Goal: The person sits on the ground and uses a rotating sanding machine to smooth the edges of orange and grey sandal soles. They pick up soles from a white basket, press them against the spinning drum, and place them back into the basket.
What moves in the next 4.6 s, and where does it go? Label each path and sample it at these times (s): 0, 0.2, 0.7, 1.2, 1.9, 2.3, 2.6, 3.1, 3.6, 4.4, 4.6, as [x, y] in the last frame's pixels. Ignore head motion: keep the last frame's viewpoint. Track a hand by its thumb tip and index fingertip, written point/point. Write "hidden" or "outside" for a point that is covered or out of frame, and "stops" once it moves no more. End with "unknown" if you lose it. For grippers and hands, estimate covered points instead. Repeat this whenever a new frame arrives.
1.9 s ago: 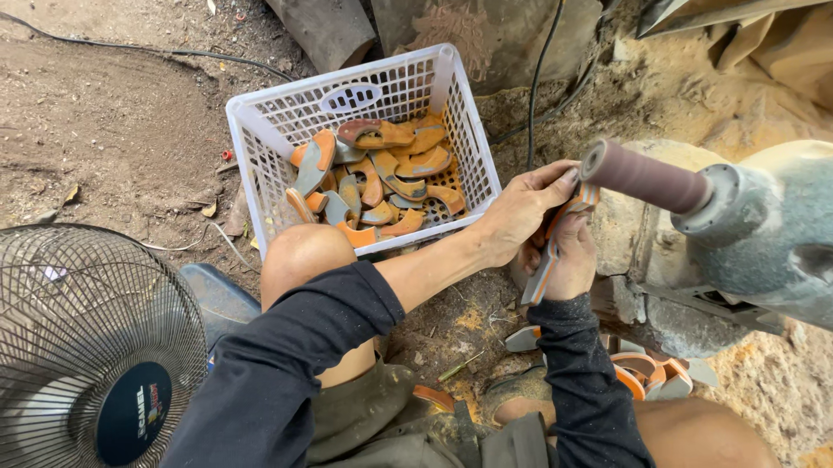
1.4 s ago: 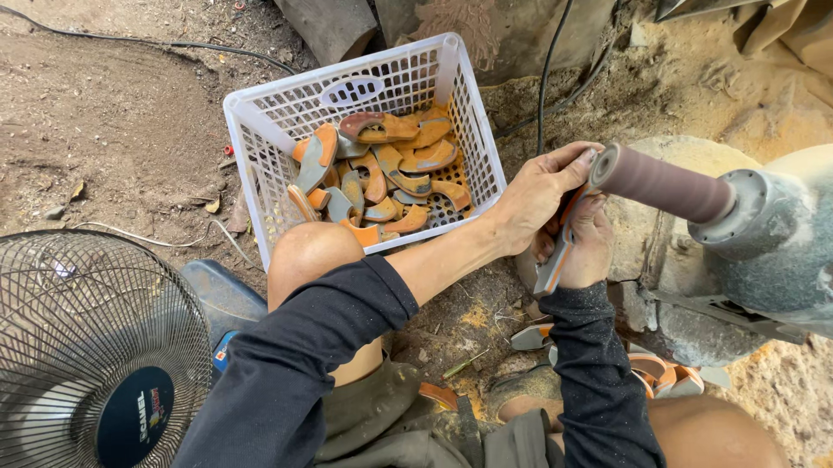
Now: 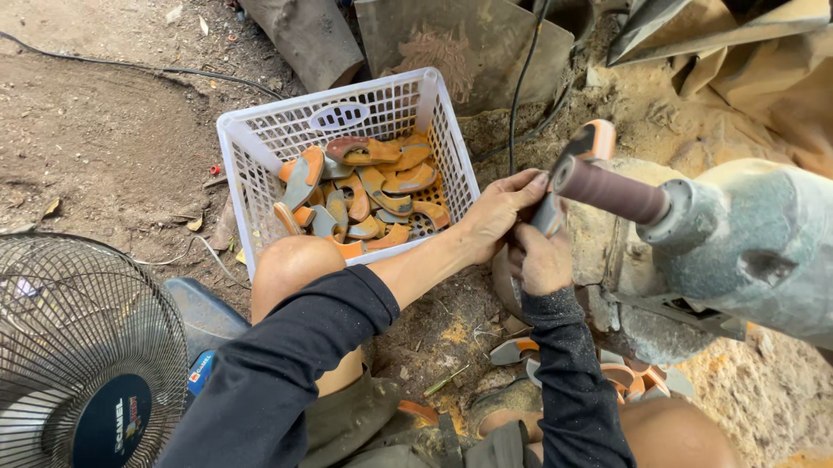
curved orange and grey layered sole piece: [568, 175] [588, 159] [591, 155] [569, 185] [574, 193] [567, 215] [562, 222] [568, 218] [557, 222] [576, 186] [579, 182]
left hand: [543, 178]/[560, 184] [560, 166]/[576, 171] [561, 158]/[577, 161] [551, 190]/[566, 196] [565, 172]/[580, 176] [558, 193]/[575, 197] [547, 210]/[567, 206] [557, 194]/[576, 201] [542, 192]/[563, 199] [567, 159]/[583, 169] [575, 156]/[591, 165]
right hand: [521, 227]/[524, 229] [536, 214]/[536, 224] [539, 209]/[533, 219] [527, 237]/[529, 252] [553, 229]/[574, 235] [554, 243]/[572, 250] [553, 254]/[570, 263] [562, 243]/[579, 258] [560, 255]/[559, 251] [558, 222]/[561, 224] [557, 219]/[563, 217]

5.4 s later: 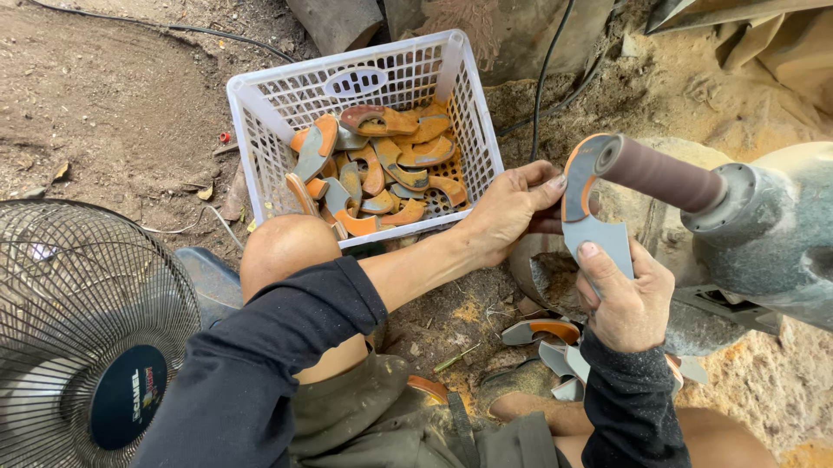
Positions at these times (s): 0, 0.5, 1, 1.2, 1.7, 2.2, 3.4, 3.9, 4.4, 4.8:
curved orange and grey layered sole piece: [579, 211] [578, 221] [612, 165] [612, 164] [593, 198] [615, 171] [604, 170] [584, 208] [595, 188] [599, 174]
left hand: [565, 178]/[575, 187] [559, 193]/[578, 199] [601, 141]/[615, 146] [603, 139]/[615, 143] [575, 176]/[591, 182] [593, 159]/[605, 161] [621, 80]/[644, 80] [610, 127]/[617, 139] [600, 101]/[618, 115] [598, 79]/[623, 88]
right hand: [588, 250]/[583, 237] [591, 260]/[586, 250] [592, 208]/[595, 206] [587, 207]/[591, 203] [596, 231]/[595, 227] [592, 215]/[604, 215] [608, 195]/[580, 174] [592, 231]/[565, 218] [611, 216]/[582, 190] [616, 201]/[583, 178]

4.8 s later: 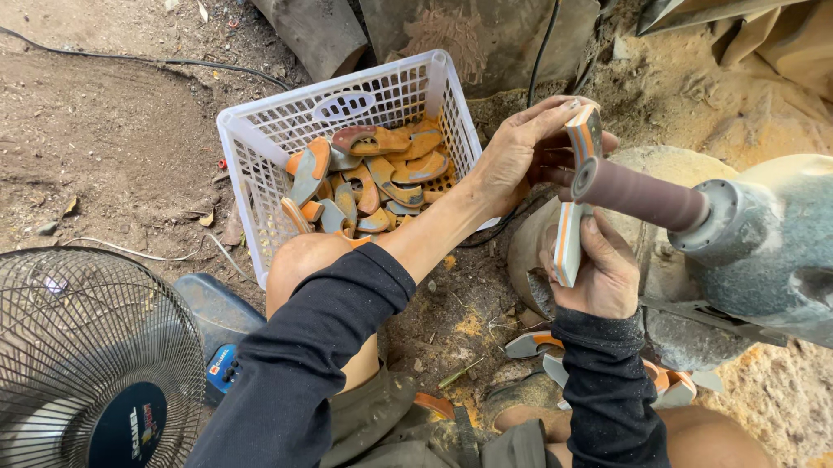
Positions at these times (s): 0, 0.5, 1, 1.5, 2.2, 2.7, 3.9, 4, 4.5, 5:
curved orange and grey layered sole piece: [577, 195] [571, 203] [569, 240] [572, 216] [562, 254] [552, 247] [549, 199] [569, 179] [608, 152] [620, 145]
left hand: [568, 101]/[595, 108] [567, 113]/[591, 123] [581, 164]/[606, 184] [589, 133]/[602, 164] [577, 182]/[597, 207] [571, 193]/[591, 185] [550, 161]/[567, 164] [548, 176]/[564, 181] [571, 158]/[589, 159] [580, 152]/[599, 151]
right hand: [595, 222]/[562, 199] [589, 231]/[566, 206] [571, 270]/[557, 244] [579, 244]/[560, 218] [551, 278]/[540, 256] [580, 237]/[538, 245] [514, 245]/[514, 244] [521, 228]/[527, 233] [529, 194]/[530, 196] [533, 189]/[534, 195]

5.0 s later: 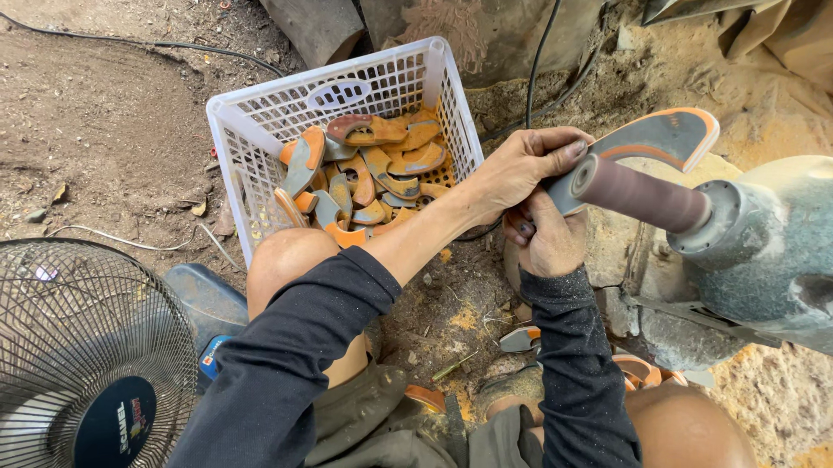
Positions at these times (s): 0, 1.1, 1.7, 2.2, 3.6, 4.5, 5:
curved orange and grey layered sole piece: [622, 143] [578, 162] [590, 156] [591, 159] [562, 233] [585, 185] [565, 204]
left hand: [581, 150]/[600, 149] [565, 164]/[586, 162] [574, 155]/[597, 153] [579, 167]/[601, 166] [561, 180]/[572, 163] [586, 147]/[597, 140] [572, 149]/[583, 145]
right hand: [532, 188]/[533, 193] [558, 219]/[560, 206] [566, 211]/[567, 200] [562, 224]/[564, 214] [529, 239]/[531, 250] [549, 202]/[545, 216] [534, 208]/[531, 224]

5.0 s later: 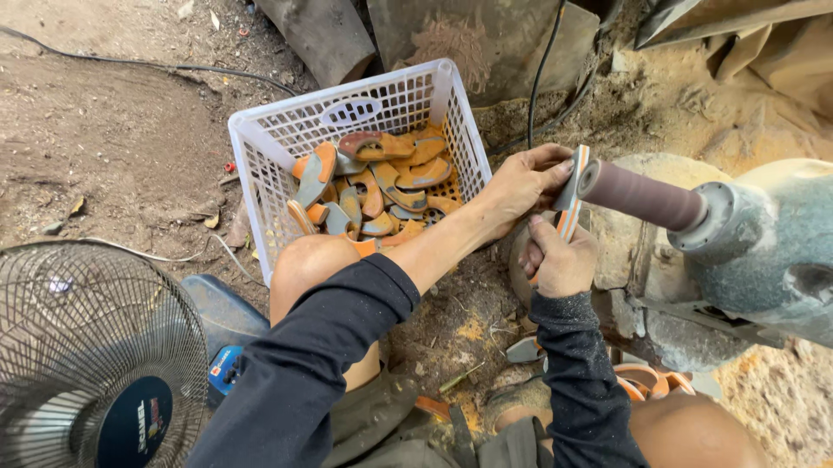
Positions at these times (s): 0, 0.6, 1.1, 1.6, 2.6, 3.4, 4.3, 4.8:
curved orange and grey layered sole piece: [568, 212] [565, 231] [581, 204] [576, 215] [568, 232] [576, 231] [566, 214] [568, 222]
left hand: [573, 161]/[583, 156] [570, 181]/[582, 174] [583, 160]/[594, 154] [582, 169]/[593, 163] [569, 181]/[588, 183] [577, 180]/[598, 178] [572, 160]/[585, 155] [574, 170]/[590, 162]
right hand: [538, 215]/[536, 231] [532, 241]/[530, 255] [544, 221]/[540, 239] [542, 231]/[539, 249] [543, 252]/[543, 269] [549, 248]/[552, 264] [541, 215]/[539, 214] [543, 225]/[537, 225]

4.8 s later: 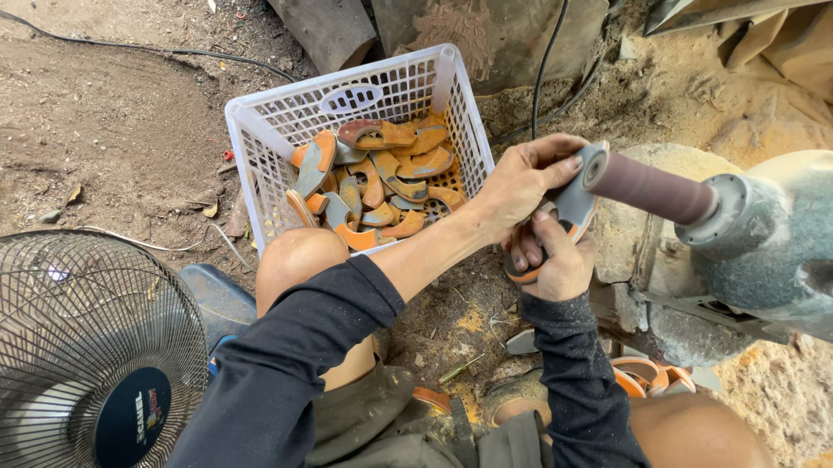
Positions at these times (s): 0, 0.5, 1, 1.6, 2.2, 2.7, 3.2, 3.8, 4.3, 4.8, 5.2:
curved orange and grey layered sole piece: [570, 214] [545, 254] [561, 238] [576, 205] [563, 240] [562, 251] [558, 255] [588, 213] [581, 239] [568, 261] [557, 234]
left hand: [578, 162]/[594, 153] [552, 204]/[558, 196] [572, 175]/[588, 179] [587, 139]/[604, 144] [577, 173]/[594, 177] [577, 195]/[595, 192] [561, 191]/[593, 199] [589, 149]/[608, 155] [585, 170]/[608, 177] [561, 209]/[584, 201] [569, 173]/[583, 171]
right hand: [545, 217]/[538, 217] [563, 239]/[541, 236] [582, 213]/[548, 234] [595, 183]/[562, 184] [588, 217]/[551, 213] [589, 233]/[553, 241] [582, 242]/[558, 241] [610, 195]/[590, 189] [608, 214]/[584, 208] [588, 252]/[562, 248] [583, 222]/[539, 232]

